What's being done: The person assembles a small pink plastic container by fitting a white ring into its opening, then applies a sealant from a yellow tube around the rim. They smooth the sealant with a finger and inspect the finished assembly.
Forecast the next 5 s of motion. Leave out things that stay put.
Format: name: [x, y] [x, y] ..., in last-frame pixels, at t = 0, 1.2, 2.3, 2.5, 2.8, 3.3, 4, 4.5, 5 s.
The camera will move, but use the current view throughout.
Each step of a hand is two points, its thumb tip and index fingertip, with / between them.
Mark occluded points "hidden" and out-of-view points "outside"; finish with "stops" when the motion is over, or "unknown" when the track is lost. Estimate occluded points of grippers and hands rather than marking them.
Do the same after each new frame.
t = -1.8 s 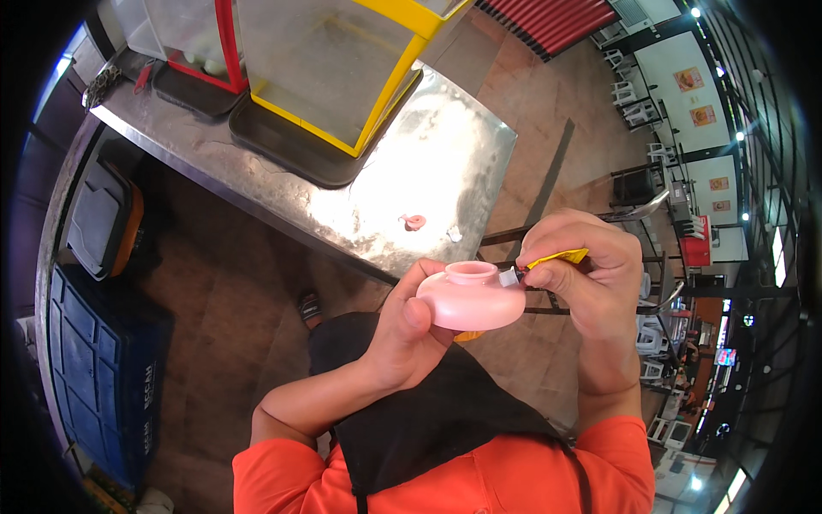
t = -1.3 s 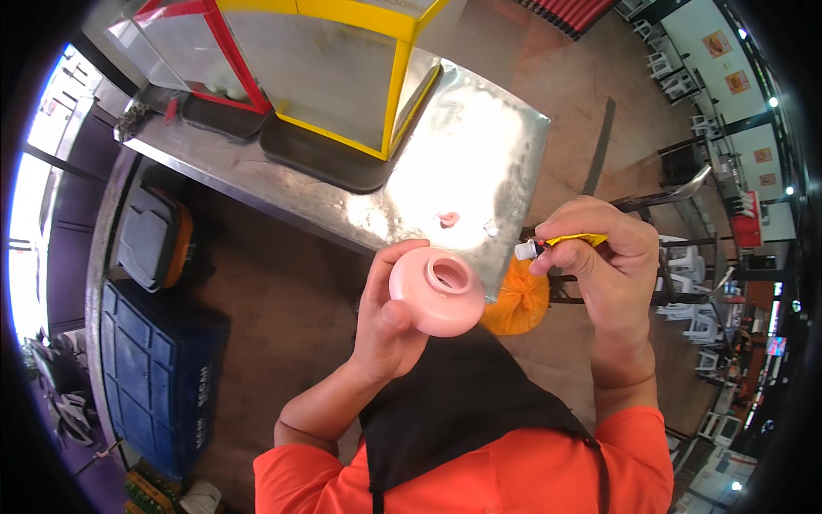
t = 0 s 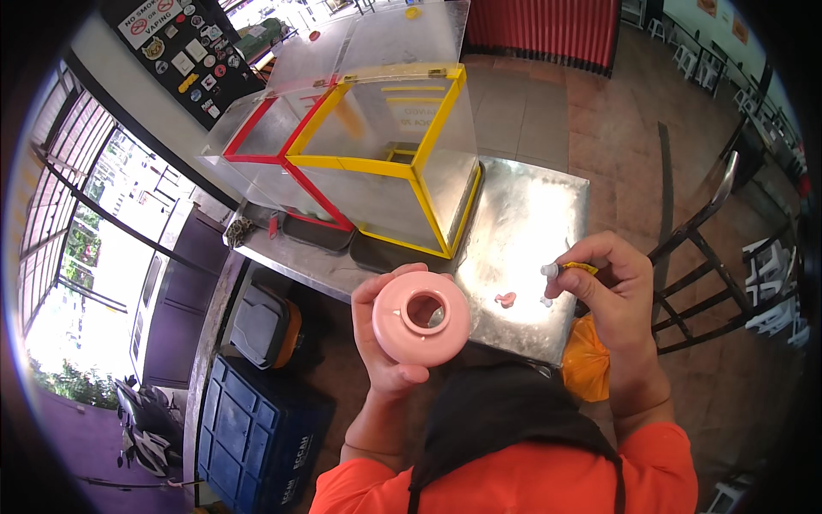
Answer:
pink round container: [421, 317] [364, 350] [457, 361] [457, 359] [447, 352] [440, 344] [437, 330] [434, 319] [421, 307]
yellow sealant tube: [572, 269] [532, 270] [532, 270] [532, 270] [532, 270] [532, 270] [532, 270] [532, 270] hidden
small white tissue wad: [546, 299] [546, 299] [443, 330] [442, 327] [448, 326] [492, 338] [483, 353] [479, 353] [475, 332]
left hand: [412, 385]/[392, 267] [325, 376]/[368, 301] [391, 339]/[479, 329] [389, 336]/[474, 325] [382, 331]/[463, 322] [378, 324]/[455, 316] [378, 315]/[439, 305] [376, 310]/[438, 296] [398, 344]/[421, 271]
right hand: [564, 273]/[567, 259] [555, 289]/[556, 282] [476, 338]/[448, 335] [480, 336]/[449, 333] [487, 332]/[456, 330] [515, 323]/[491, 330] [502, 336]/[478, 342] [503, 339]/[475, 347] [500, 324]/[475, 326]

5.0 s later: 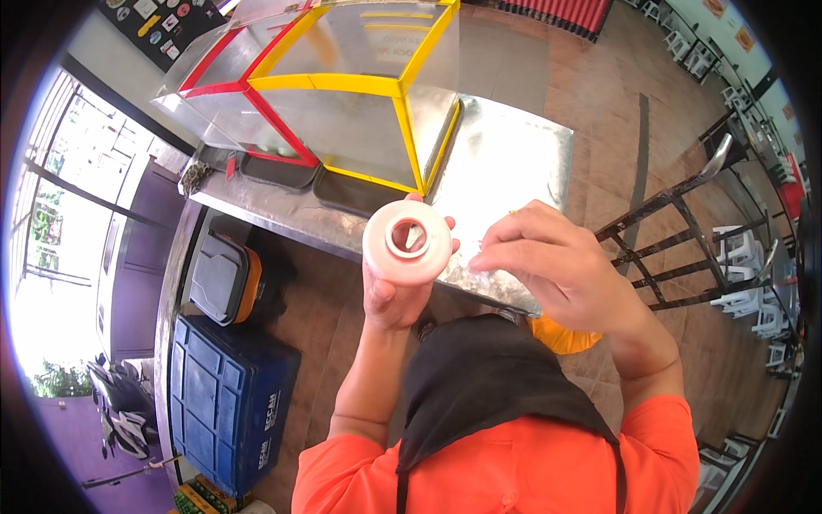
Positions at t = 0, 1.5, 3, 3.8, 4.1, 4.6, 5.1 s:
pink round container: [407, 243] [415, 256] [405, 258] [427, 249] [406, 274] [445, 304] [435, 285]
small white tissue wad: [478, 272] [459, 261] [452, 288] [429, 296] [566, 200] [429, 247] [471, 260]
left hand: [382, 287]/[404, 201] [407, 313]/[392, 214] [428, 316]/[358, 228] [463, 294]/[391, 235] [360, 309]/[408, 223] [350, 270]/[472, 264] [365, 255]/[455, 239]
right hand: [508, 263]/[483, 263] [492, 270]/[464, 260] [480, 297]/[466, 286] [477, 281]/[479, 270] [571, 211]/[571, 189] [476, 265]/[451, 251] [503, 282]/[486, 270]

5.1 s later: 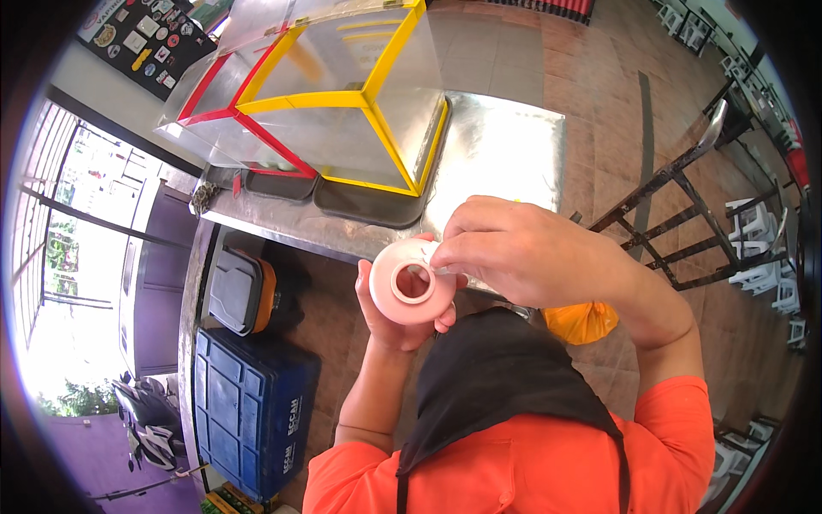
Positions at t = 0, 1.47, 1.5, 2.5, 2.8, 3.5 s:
pink round container: [412, 281] [335, 318] [331, 314] [338, 349] [283, 370] [182, 374]
small white tissue wad: [433, 254] [548, 258] [548, 257] [525, 234] [529, 203] [399, 250]
left hand: [346, 258]/[429, 236] [280, 342]/[326, 270] [277, 340]/[320, 268] [297, 383]/[310, 320] [259, 398]/[267, 347] [171, 399]/[172, 365]
right hand: [467, 274]/[445, 264] [547, 260]/[550, 260] [547, 260]/[550, 260] [524, 231]/[522, 229] [523, 203]/[523, 199] [394, 253]/[392, 249]

